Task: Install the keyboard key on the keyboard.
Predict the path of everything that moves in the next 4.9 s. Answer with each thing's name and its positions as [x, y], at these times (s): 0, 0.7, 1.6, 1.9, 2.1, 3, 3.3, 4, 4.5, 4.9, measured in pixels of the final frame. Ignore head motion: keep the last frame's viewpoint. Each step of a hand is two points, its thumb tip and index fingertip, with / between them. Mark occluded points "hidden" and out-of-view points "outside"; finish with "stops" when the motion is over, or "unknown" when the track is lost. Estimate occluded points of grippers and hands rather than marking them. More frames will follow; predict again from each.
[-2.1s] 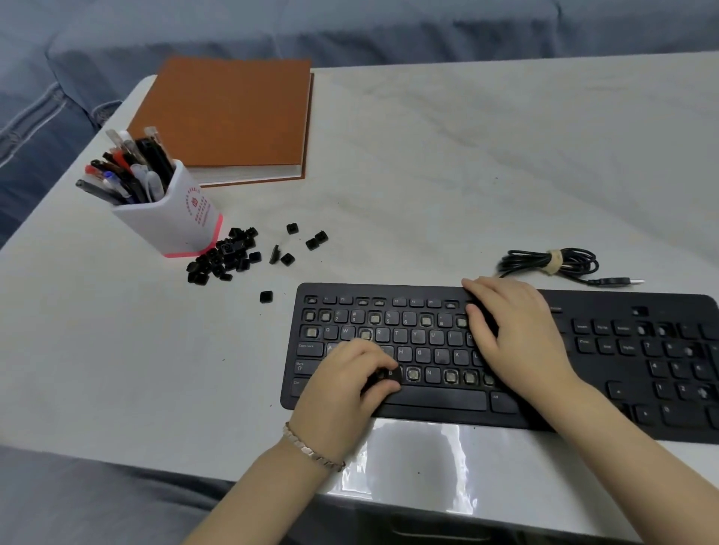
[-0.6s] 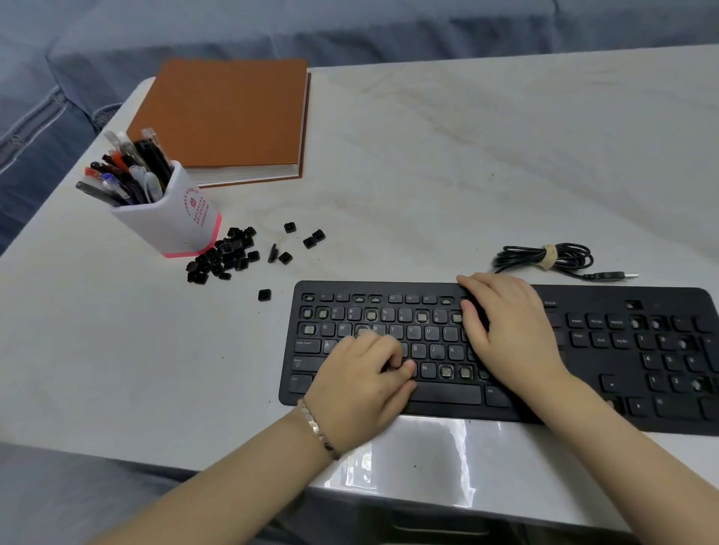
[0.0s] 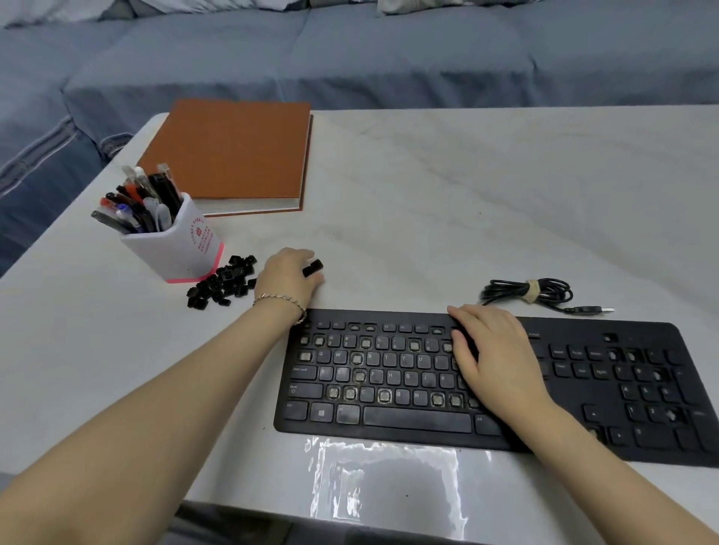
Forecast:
black arrow keycap: [308, 271] [308, 292] [274, 329] [269, 333] [259, 334] [376, 336] [402, 345] [623, 429] [604, 431] [601, 432]
black keycap: [317, 265] hidden hidden hidden hidden hidden hidden [474, 378] [483, 387] [493, 389]
left hand: [321, 271]/[312, 251] [307, 296]/[308, 291] [266, 330]/[271, 324] [264, 334]/[262, 335] [263, 340]/[253, 334] [385, 311]/[386, 315] [401, 322]/[410, 325] [471, 386]/[486, 368] [467, 373]/[484, 391] [485, 375]/[501, 389]
right hand: [457, 335]/[452, 312] [458, 335]/[454, 314] [457, 334]/[453, 312] [456, 334]/[451, 313] [456, 333]/[451, 313] [396, 349]/[398, 316] [390, 354]/[387, 330] [598, 442]/[594, 421] [581, 448]/[588, 427] [584, 451]/[584, 423]

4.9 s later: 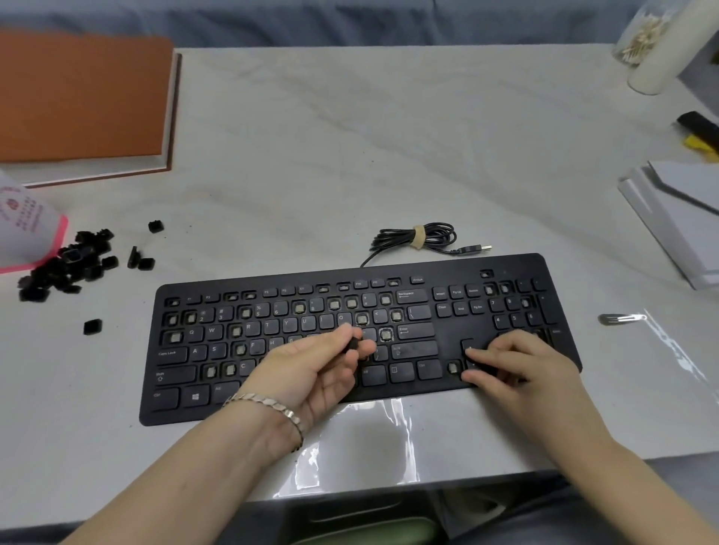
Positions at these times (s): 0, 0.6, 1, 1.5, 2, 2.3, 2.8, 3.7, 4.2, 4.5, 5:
black keycap: [352, 343] [362, 343] [371, 340] [362, 332] [386, 331] [402, 302] [389, 298] [390, 296] hidden hidden hidden
black keycap: [92, 327] [92, 327] [92, 327] [92, 327] [92, 327] [92, 327] [92, 327] [92, 327] [87, 331] [83, 333] [140, 318]
left hand: [359, 329]/[371, 341] [363, 356]/[369, 329] [379, 357]/[376, 334] [367, 336]/[360, 329] [382, 326]/[382, 332] [343, 308]/[353, 297] [328, 326]/[309, 285] [328, 326]/[310, 287] [127, 323]/[114, 291] [103, 326]/[110, 326] [124, 326]/[144, 313]
right hand: [465, 383]/[464, 357] [466, 365]/[459, 357] [458, 362]/[472, 358] [428, 347]/[420, 336] [376, 340]/[374, 321] [391, 304]/[390, 289] [382, 296]/[379, 282] [404, 326]/[394, 302] [281, 283]/[284, 256] [290, 294]/[290, 270] [295, 298]/[291, 272]

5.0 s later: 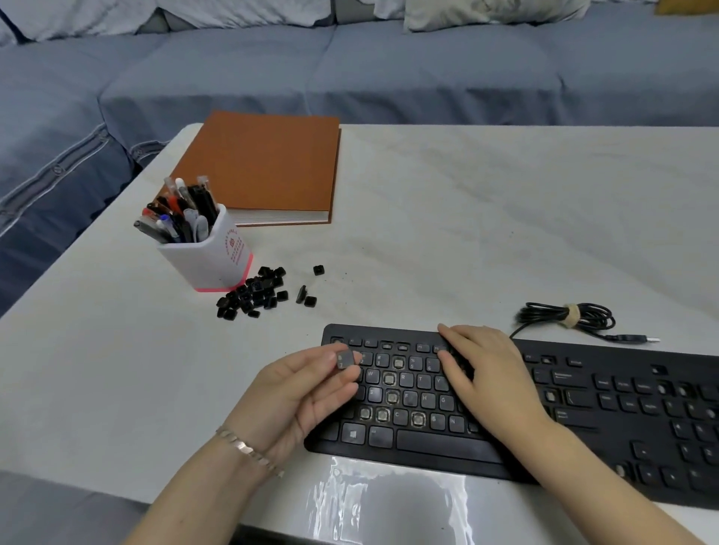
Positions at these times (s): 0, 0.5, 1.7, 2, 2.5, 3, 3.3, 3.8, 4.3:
black keycap: [345, 358] [337, 376] [424, 362] [428, 363] [428, 364] [432, 366] [441, 367] stops
wide black Tab keycap: [301, 294] [301, 294] [301, 294] [301, 294] [301, 294] [301, 294] [301, 294] [308, 308] [375, 317]
black keycap: [310, 301] [310, 301] [310, 301] [310, 301] [310, 301] [310, 301] [310, 301] [318, 305] [349, 324]
left hand: [334, 363]/[352, 356] [340, 390]/[343, 367] [453, 371]/[455, 356] [459, 370]/[455, 353] [450, 368]/[449, 359] [455, 386]/[447, 371] [386, 319]/[391, 307] [323, 312]/[324, 291] [388, 331]/[392, 300]
right hand: [442, 357]/[439, 331] [443, 357]/[440, 332] [493, 359]/[485, 336] stops

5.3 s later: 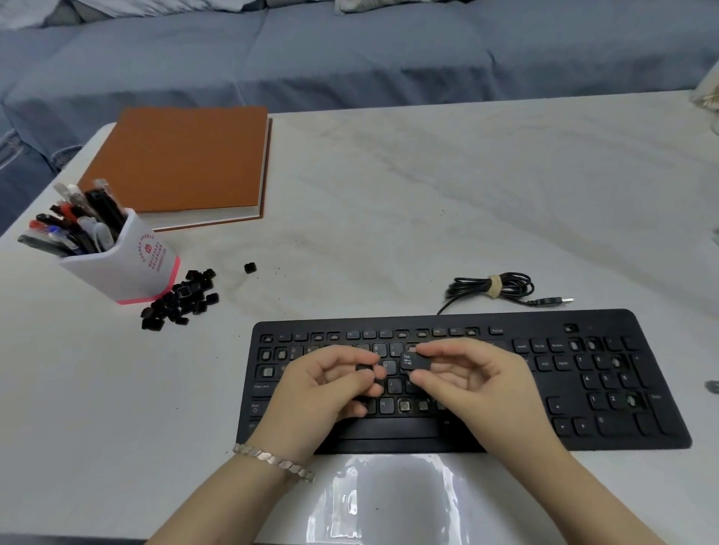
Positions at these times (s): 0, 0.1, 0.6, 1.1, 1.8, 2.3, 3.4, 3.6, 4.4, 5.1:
wide black Tab keycap: [415, 362] [416, 365] [421, 384] [267, 370] [265, 371] [269, 370] [260, 370] stops
black keycap: [365, 369] [363, 368] [319, 373] hidden hidden hidden hidden hidden [237, 375] [239, 359]
left hand: [371, 372]/[381, 361] [370, 371]/[378, 359] [327, 376]/[337, 364] [236, 362]/[250, 369] [256, 364]/[255, 378] [268, 361]/[256, 381] [240, 357]/[255, 343] [251, 364]/[260, 344] [259, 383]/[249, 362] [251, 362]/[249, 346]
right hand: [406, 379]/[416, 356] [407, 381]/[414, 348] [419, 396]/[415, 377] [257, 373]/[260, 353] [256, 373]/[260, 355] [347, 324]/[345, 311] [359, 324]/[361, 322] stops

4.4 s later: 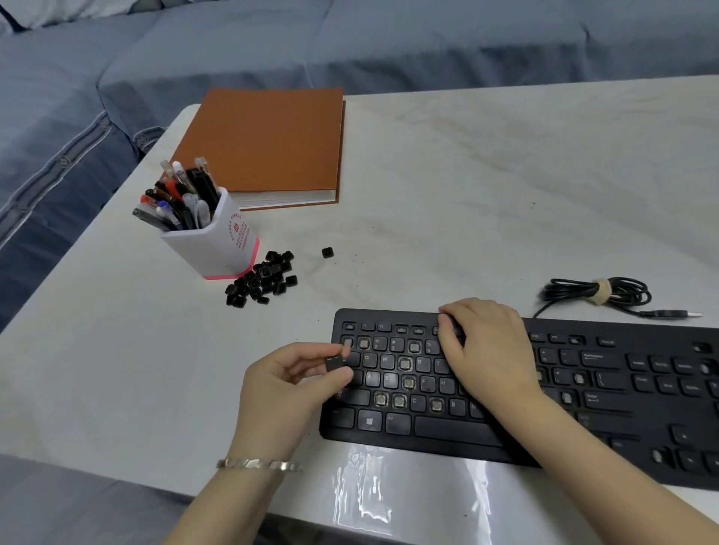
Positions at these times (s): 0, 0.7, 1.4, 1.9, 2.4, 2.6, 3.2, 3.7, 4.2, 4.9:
black keycap: [335, 362] [329, 344] [357, 338] [358, 340] [362, 341] [362, 341] [358, 341] [358, 340] [361, 341] [364, 342]
left hand: [352, 372]/[347, 350] [337, 348]/[340, 333] [368, 346]/[369, 335] [368, 343]/[372, 330] [362, 347]/[365, 337] [362, 348]/[366, 337] [359, 340]/[363, 330] [361, 338]/[365, 329] [346, 364]/[362, 337] [278, 301]/[263, 290]

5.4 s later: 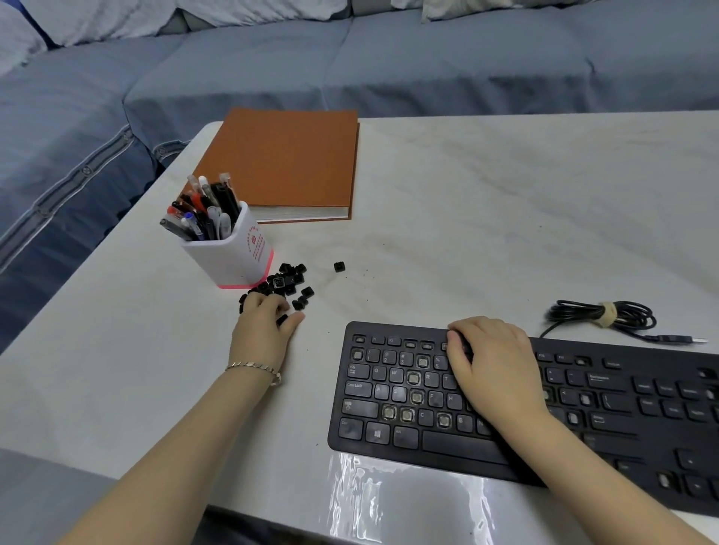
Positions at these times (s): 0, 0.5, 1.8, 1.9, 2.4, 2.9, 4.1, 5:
black keycap: [281, 320] [310, 326] [405, 374] [406, 376] stops
black keycap: hidden [309, 292] [309, 292] [309, 292] [309, 292] [309, 292] [308, 299] [320, 311]
left hand: [297, 309]/[286, 306] [305, 320]/[316, 316] [410, 382]/[423, 365] [406, 382]/[420, 367] [420, 384]/[428, 372] [415, 385]/[421, 370] [324, 298]/[310, 285] [322, 310]/[324, 305]
right hand: [452, 336]/[451, 337] [452, 338]/[451, 338] [503, 343]/[497, 334] stops

